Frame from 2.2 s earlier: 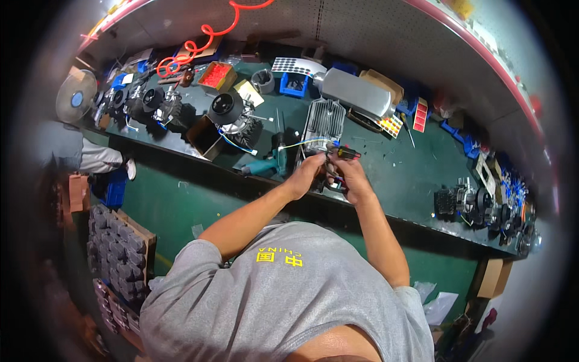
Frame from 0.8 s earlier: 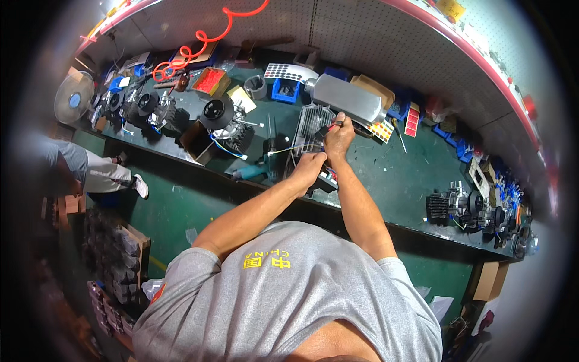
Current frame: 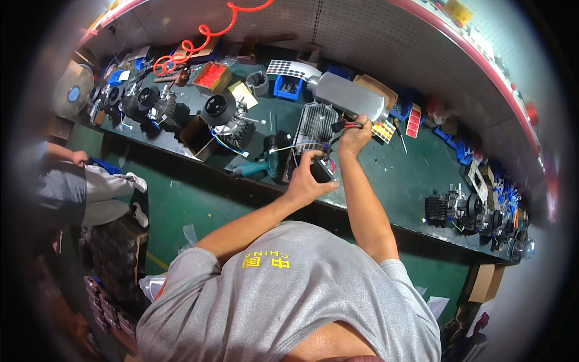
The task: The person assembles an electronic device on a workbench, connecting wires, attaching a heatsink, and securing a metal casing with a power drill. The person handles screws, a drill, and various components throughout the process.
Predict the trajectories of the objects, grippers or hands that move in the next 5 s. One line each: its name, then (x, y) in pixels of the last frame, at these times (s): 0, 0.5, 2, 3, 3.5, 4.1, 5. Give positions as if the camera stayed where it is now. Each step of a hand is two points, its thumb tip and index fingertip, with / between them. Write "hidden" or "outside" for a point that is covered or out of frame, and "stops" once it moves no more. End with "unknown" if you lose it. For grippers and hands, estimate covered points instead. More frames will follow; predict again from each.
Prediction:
black control module: (320, 170) (276, 175) (278, 171) (279, 163) (281, 161) (286, 160) (300, 182)
black and red cable with plug: (342, 126) (343, 166) (319, 183) (319, 183) (319, 183) (319, 183) hidden
left hand: (335, 184)/(318, 154) (290, 186)/(279, 165) (290, 184)/(287, 157) (290, 176)/(286, 148) (292, 174)/(288, 146) (294, 175)/(289, 142) (318, 154)/(325, 139)
right hand: (365, 114)/(354, 120) (344, 160)/(333, 165) (289, 142)/(297, 153) (295, 154)/(297, 154) (296, 152)/(297, 152) (298, 154)/(298, 152) (298, 190)/(301, 184)

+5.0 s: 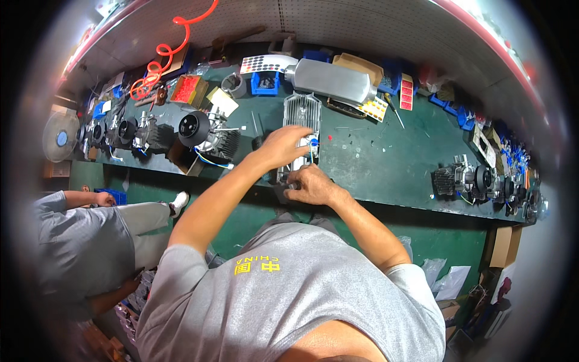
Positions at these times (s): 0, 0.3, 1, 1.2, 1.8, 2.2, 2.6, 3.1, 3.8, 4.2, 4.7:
black control module: (291, 185) (303, 185) (353, 158) (352, 157) (347, 158) (336, 171) (317, 179) (333, 164) (324, 166) stops
black and red cable with plug: hidden hidden (325, 195) (323, 194) (323, 199) (329, 190) (320, 197) (311, 204) (299, 206) stops
left hand: (305, 151)/(310, 134) (329, 145)/(332, 143) (336, 148)/(339, 140) (337, 150)/(340, 143) (335, 151)/(337, 144) (313, 165)/(313, 166) (306, 170)/(305, 170) (276, 138)/(279, 137) (305, 167)/(303, 164) (306, 167)/(303, 162) (305, 168)/(303, 158)
right hand: (290, 193)/(293, 185) (300, 194)/(303, 184) (362, 152)/(349, 152) (360, 152)/(347, 150) (355, 152)/(342, 153) (335, 163)/(334, 170) (320, 173)/(320, 173) (340, 155)/(331, 165) (329, 156)/(323, 166) stops

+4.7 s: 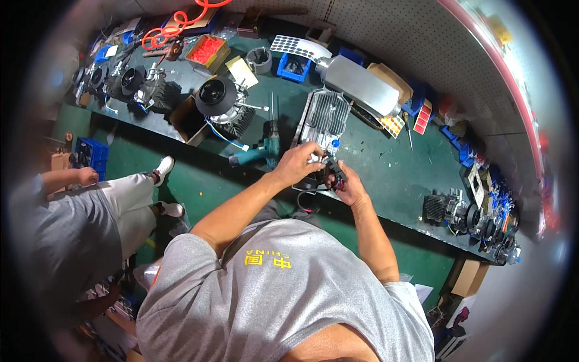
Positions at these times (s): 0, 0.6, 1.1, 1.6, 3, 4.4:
black control module: (334, 169) (325, 173) (315, 175) (311, 170) (308, 165) (314, 161)
black and red cable with plug: (308, 207) (324, 207) (313, 207) (315, 206) (314, 206) (320, 205)
left hand: (321, 167)/(321, 156) (315, 179)/(318, 162) (303, 189)/(304, 160) (305, 182)/(309, 160) (301, 172)/(307, 154) (309, 169)/(312, 150)
right hand: (341, 160)/(331, 168) (331, 157)/(327, 163) (325, 160)/(323, 166) (323, 157)/(321, 164) (326, 164)/(315, 157) (329, 159)/(326, 163)

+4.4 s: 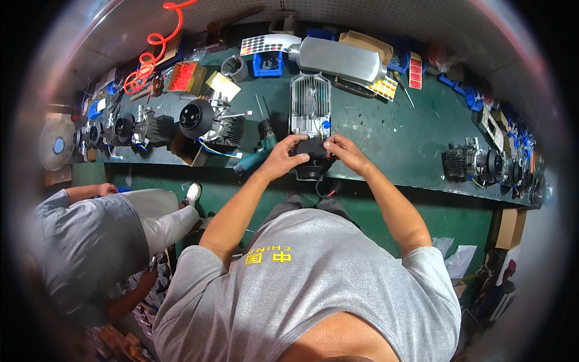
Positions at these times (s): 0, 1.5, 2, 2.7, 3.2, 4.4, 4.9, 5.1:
black and red cable with plug: (331, 190) (341, 175) (341, 175) hidden hidden (343, 171) (331, 168) (330, 169)
left hand: (308, 158)/(307, 139) (303, 160)/(304, 140) (291, 148)/(288, 143) (313, 147)/(286, 130) stops
right hand: (326, 143)/(326, 147) (320, 151)/(327, 155) (320, 152)/(327, 154) (320, 152)/(332, 141) (322, 150)/(324, 148) (336, 153)/(336, 156) (329, 151)/(329, 156) (330, 152)/(329, 156)

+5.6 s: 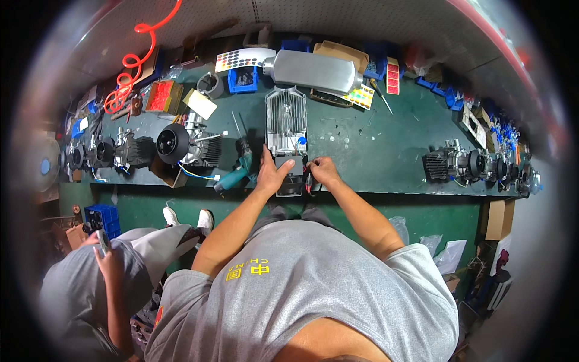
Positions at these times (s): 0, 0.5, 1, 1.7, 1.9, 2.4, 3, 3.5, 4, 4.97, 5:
teal cordless drill: (240, 172) (246, 166) (246, 165) (229, 219) (230, 226) (233, 224) (228, 208) (212, 202) (226, 175) (280, 140) (280, 140)
small screw: hidden hidden hidden hidden hidden (355, 129) (304, 152) (302, 165) (287, 151) hidden hidden
left hand: (293, 162)/(264, 145) (248, 184)/(238, 164) (241, 182)/(236, 157) (236, 223)/(229, 216) (239, 228)/(231, 224) (245, 229)/(236, 223) (246, 216)/(246, 210) (228, 214)/(227, 205) (238, 192)/(239, 171) (273, 167)/(266, 147) (274, 166)/(265, 147)
right hand: (308, 163)/(309, 167) (337, 136)/(340, 134) (335, 154)/(337, 154) (360, 132)/(363, 131) (360, 131)/(361, 127) (352, 131)/(353, 129) (311, 153)/(304, 147) (306, 165)/(299, 159) (293, 157)/(286, 151) (284, 186)/(279, 169) (284, 187)/(279, 170)

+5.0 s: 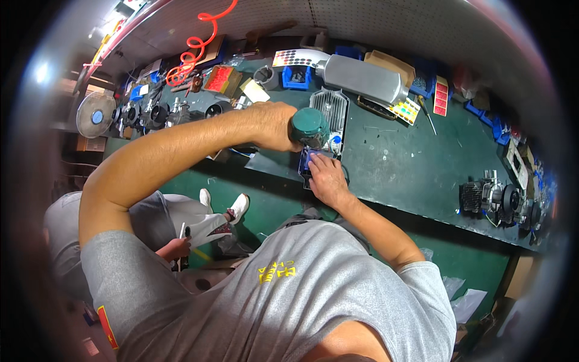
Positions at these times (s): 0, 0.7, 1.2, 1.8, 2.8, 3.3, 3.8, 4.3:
teal cordless drill: (308, 127) (316, 129) (410, 171) (419, 179) stops
small red cap: hidden hidden hidden hidden hidden hidden (217, 75) (242, 62)
left hand: (299, 150)/(296, 133) (333, 146)/(332, 144) (337, 170)/(329, 141) (326, 174)/(324, 146) (225, 83)/(226, 84) (225, 82)/(226, 82) (216, 74)/(218, 74) (239, 61)/(243, 59)
right hand: (313, 180)/(312, 163) (326, 181)/(319, 163) (406, 189)/(415, 189) (393, 156)/(399, 150) (322, 124)/(332, 104) (322, 123)/(333, 104) (322, 124)/(331, 103) (311, 112)/(321, 101)

